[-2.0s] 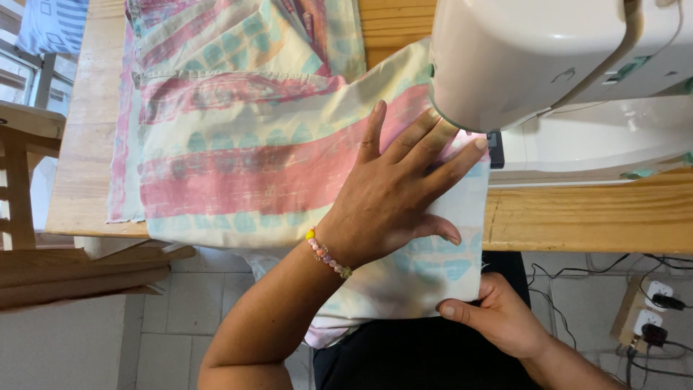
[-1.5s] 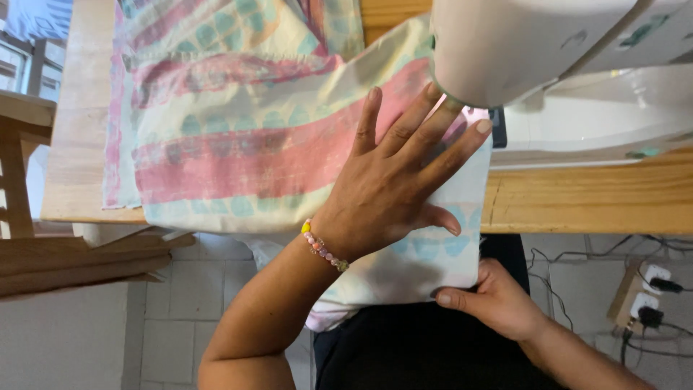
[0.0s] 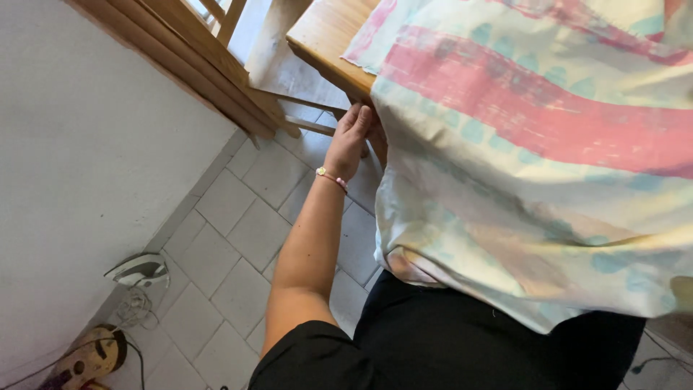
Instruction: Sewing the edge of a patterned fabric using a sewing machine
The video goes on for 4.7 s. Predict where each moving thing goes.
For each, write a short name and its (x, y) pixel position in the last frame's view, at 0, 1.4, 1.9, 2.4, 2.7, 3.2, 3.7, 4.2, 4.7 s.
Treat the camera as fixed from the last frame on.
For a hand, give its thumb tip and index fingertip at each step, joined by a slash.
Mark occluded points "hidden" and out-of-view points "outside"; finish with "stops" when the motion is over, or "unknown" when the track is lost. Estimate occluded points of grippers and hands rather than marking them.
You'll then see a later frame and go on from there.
pastel pink and teal patterned fabric: (541, 168) (544, 156) (539, 151) (539, 133) (572, 135) (566, 135) stops
left hand: (369, 112)/(377, 117) (380, 49)/(364, 80) (383, 29)/(385, 12) outside (686, 161)/outside outside outside outside outside
right hand: (649, 283)/(661, 295) (601, 295)/(600, 282) (593, 305)/(575, 284) (594, 303)/(574, 278) (592, 315)/(568, 291) (598, 323)/(571, 297) (601, 321)/(574, 296) (597, 322)/(570, 298) (587, 324)/(561, 318)

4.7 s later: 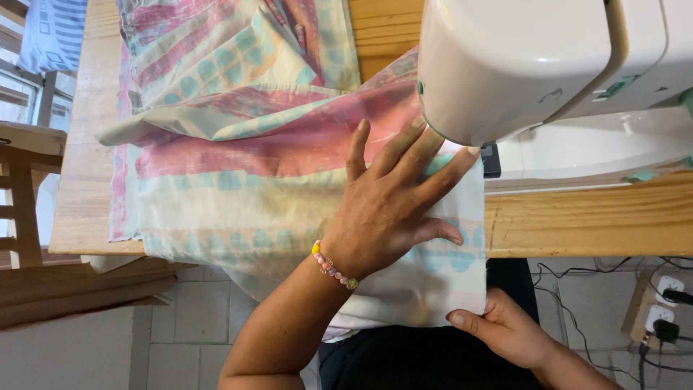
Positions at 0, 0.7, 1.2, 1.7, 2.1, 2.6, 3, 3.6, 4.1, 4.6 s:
pastel pink and teal patterned fabric: (312, 197) (311, 197) (312, 196) (312, 194) (314, 193) (313, 192) (313, 191) (312, 190) (323, 184) (335, 190)
left hand: (469, 242)/(468, 155) (471, 260)/(475, 161) (475, 251)/(475, 156) (473, 246)/(478, 151) (475, 266)/(477, 165) (476, 260)/(478, 161) (474, 258)/(477, 157) (472, 250)/(478, 155) (303, 236)/(274, 174) (165, 268)/(187, 253)
right hand: (453, 316)/(439, 320) (452, 317)/(441, 326) (452, 316)/(442, 327) (452, 313)/(442, 322) (450, 315)/(444, 325) (450, 314)/(452, 328) (451, 313)/(446, 324) (452, 310)/(437, 312) (451, 309)/(443, 295) (436, 304)/(437, 280)

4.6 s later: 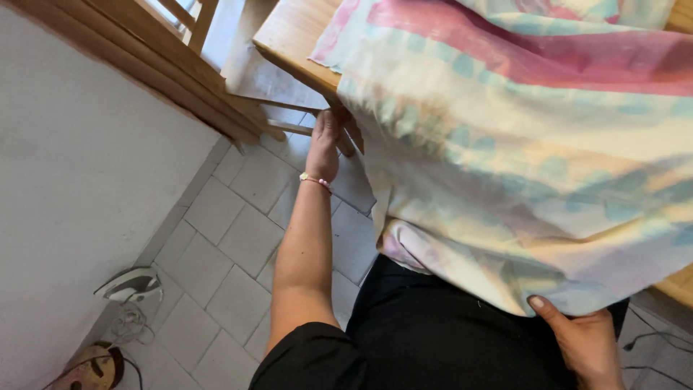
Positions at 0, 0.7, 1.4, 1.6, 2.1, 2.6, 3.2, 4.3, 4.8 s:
pastel pink and teal patterned fabric: (531, 141) (487, 132) (497, 135) (542, 136) (548, 129) (545, 127) stops
left hand: (330, 114)/(343, 116) (297, 99)/(292, 131) (322, 111)/(339, 109) (339, 88)/(331, 115) (331, 42)/(326, 59) (334, 27)/(330, 39) outside outside outside
right hand: (537, 299)/(548, 281) (515, 332)/(521, 309) (639, 318)/(634, 305) (692, 266)/outside (644, 248)/(651, 270) (638, 268)/(614, 254) (541, 304)/(533, 300) (536, 322)/(525, 315) (538, 322)/(526, 318)

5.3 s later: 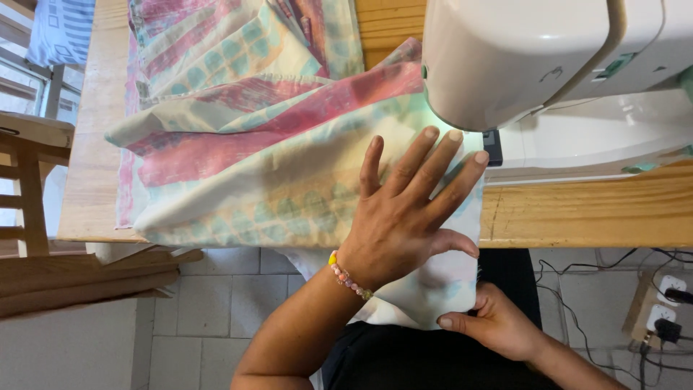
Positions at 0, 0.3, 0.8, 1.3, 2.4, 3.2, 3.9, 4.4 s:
left hand: (483, 255)/(480, 157) (487, 254)/(480, 157) (482, 250)/(480, 156) (483, 247)/(475, 153) (489, 256)/(478, 158) (485, 246)/(477, 151) (481, 236)/(477, 145) (481, 230)/(474, 142)

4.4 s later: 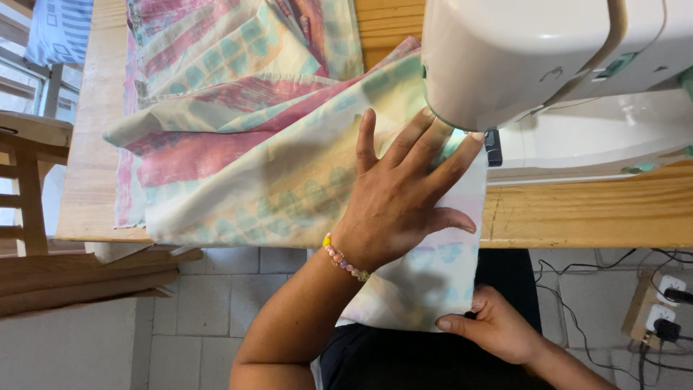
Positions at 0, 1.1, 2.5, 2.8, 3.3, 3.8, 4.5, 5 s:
left hand: (480, 232)/(474, 143) (478, 241)/(476, 151) (478, 249)/(478, 153) (477, 245)/(477, 151) (477, 238)/(477, 148) (475, 234)/(475, 144) (478, 245)/(476, 151) (476, 238)/(474, 145)
right hand: (439, 324)/(434, 327) (439, 325)/(430, 322) (439, 325)/(432, 328) (438, 325)/(432, 327) (439, 324)/(428, 319) (438, 324)/(424, 316) (439, 324)/(432, 324) (438, 325)/(430, 321)

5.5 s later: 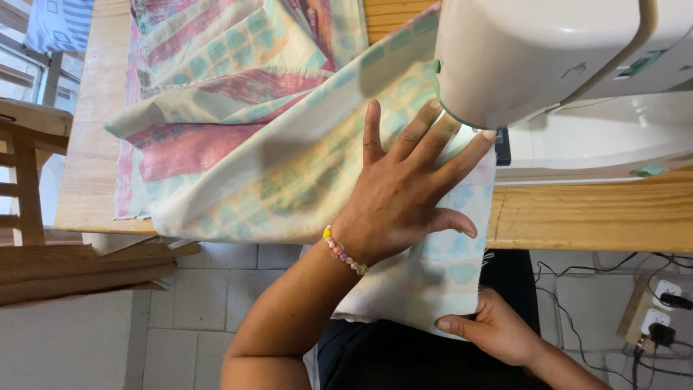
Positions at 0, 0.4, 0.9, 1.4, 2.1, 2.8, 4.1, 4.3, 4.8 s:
left hand: (482, 237)/(486, 139) (482, 255)/(484, 151) (481, 247)/(486, 148) (480, 238)/(486, 143) (477, 236)/(492, 142) (469, 237)/(494, 139) (471, 245)/(491, 152) (473, 242)/(490, 151) (474, 237)/(489, 146)
right hand: (439, 323)/(433, 321) (439, 323)/(435, 324) (439, 322)/(431, 318) (439, 321)/(428, 311) (439, 322)/(428, 311) (439, 323)/(430, 307) (439, 323)/(427, 303) stops

